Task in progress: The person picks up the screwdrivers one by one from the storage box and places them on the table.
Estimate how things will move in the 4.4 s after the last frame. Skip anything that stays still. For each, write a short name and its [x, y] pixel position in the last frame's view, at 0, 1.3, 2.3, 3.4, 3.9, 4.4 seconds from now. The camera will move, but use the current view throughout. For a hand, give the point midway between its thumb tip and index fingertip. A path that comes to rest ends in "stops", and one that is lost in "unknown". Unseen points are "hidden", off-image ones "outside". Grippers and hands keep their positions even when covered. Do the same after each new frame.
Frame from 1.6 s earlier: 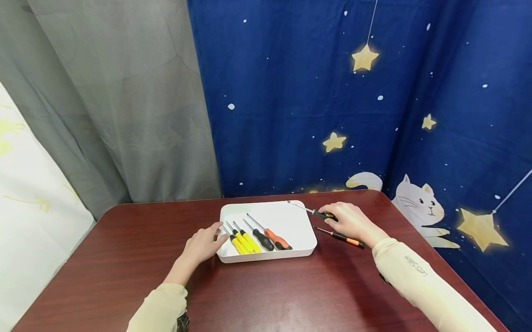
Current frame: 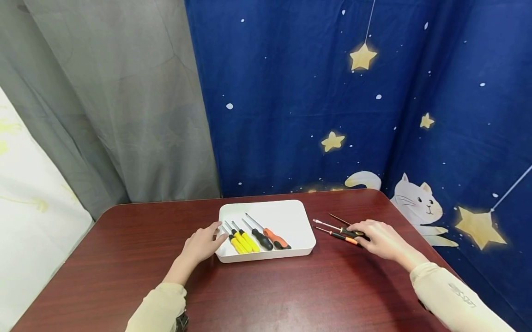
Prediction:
black and yellow flathead screwdriver: [345, 231] [349, 250] [347, 252] [346, 255] [342, 255] [342, 255]
right hand: [347, 236] [350, 254] [349, 257] [350, 256] [343, 244] [329, 233]

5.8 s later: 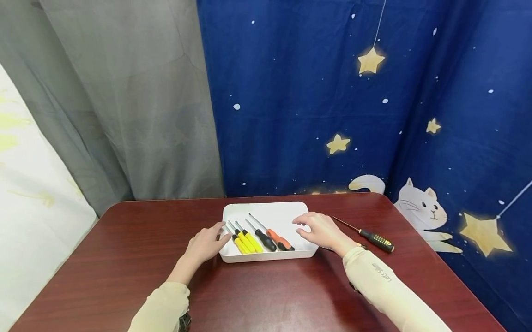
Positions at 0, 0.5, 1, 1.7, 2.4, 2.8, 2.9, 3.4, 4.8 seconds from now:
large orange and black screwdriver: [272, 233] [272, 233] [272, 233] [272, 234] [272, 234] [273, 235] [273, 234] [273, 234] [300, 221]
right hand: [290, 228] [280, 231] [273, 234] [269, 239] [268, 242] [269, 241] [269, 241] [270, 240] [300, 227]

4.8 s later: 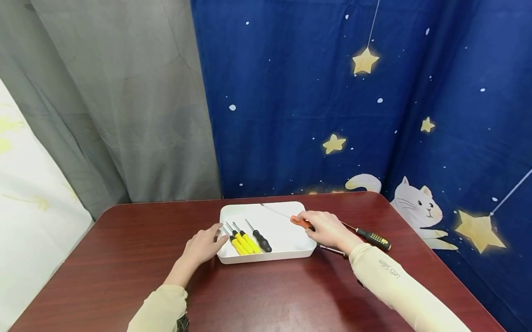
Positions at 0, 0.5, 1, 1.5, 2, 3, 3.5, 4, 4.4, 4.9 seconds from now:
large orange and black screwdriver: [297, 220] [314, 222] [330, 226] [343, 233] [355, 242] [373, 263] [375, 270] stops
right hand: [297, 227] [316, 227] [333, 231] [347, 239] [358, 249] [376, 269] [376, 276] [375, 277] stops

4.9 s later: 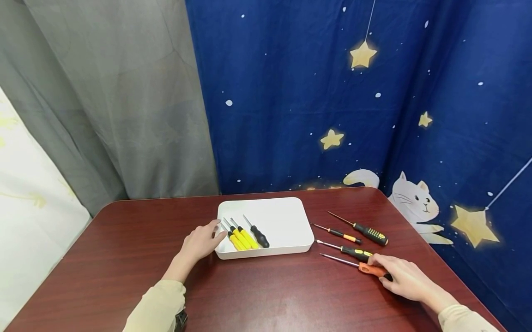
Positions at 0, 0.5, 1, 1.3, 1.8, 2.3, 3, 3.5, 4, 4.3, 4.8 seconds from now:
large orange and black screwdriver: [364, 267] [364, 268] [349, 265] stops
right hand: [371, 275] [370, 275] [367, 270] [363, 260] [341, 236] [314, 225] [283, 221] [264, 224] [256, 226] [252, 230] [249, 234]

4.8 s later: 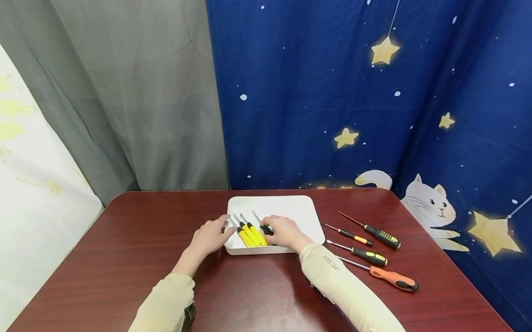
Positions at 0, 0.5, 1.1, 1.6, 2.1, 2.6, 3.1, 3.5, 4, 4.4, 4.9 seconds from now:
black-handled screwdriver: [266, 229] [267, 229] [269, 227] [276, 220] [291, 217] [306, 221] [321, 227] [327, 243] [328, 266] [327, 272] [326, 272]
right hand: [259, 232] [260, 232] [264, 230] [272, 223] [288, 221] [302, 225] [317, 231] [325, 249] [329, 272] [326, 277] [326, 277]

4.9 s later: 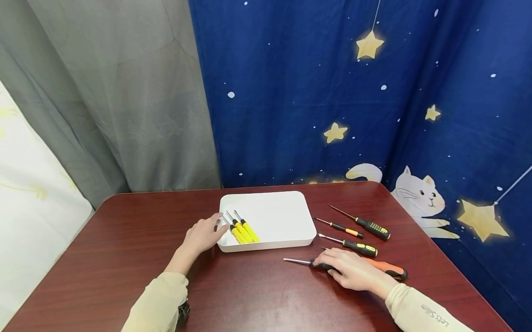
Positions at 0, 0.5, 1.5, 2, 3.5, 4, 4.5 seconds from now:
right hand: [316, 269] [317, 269] [317, 268] [316, 268] [289, 225] [280, 218] [272, 214]

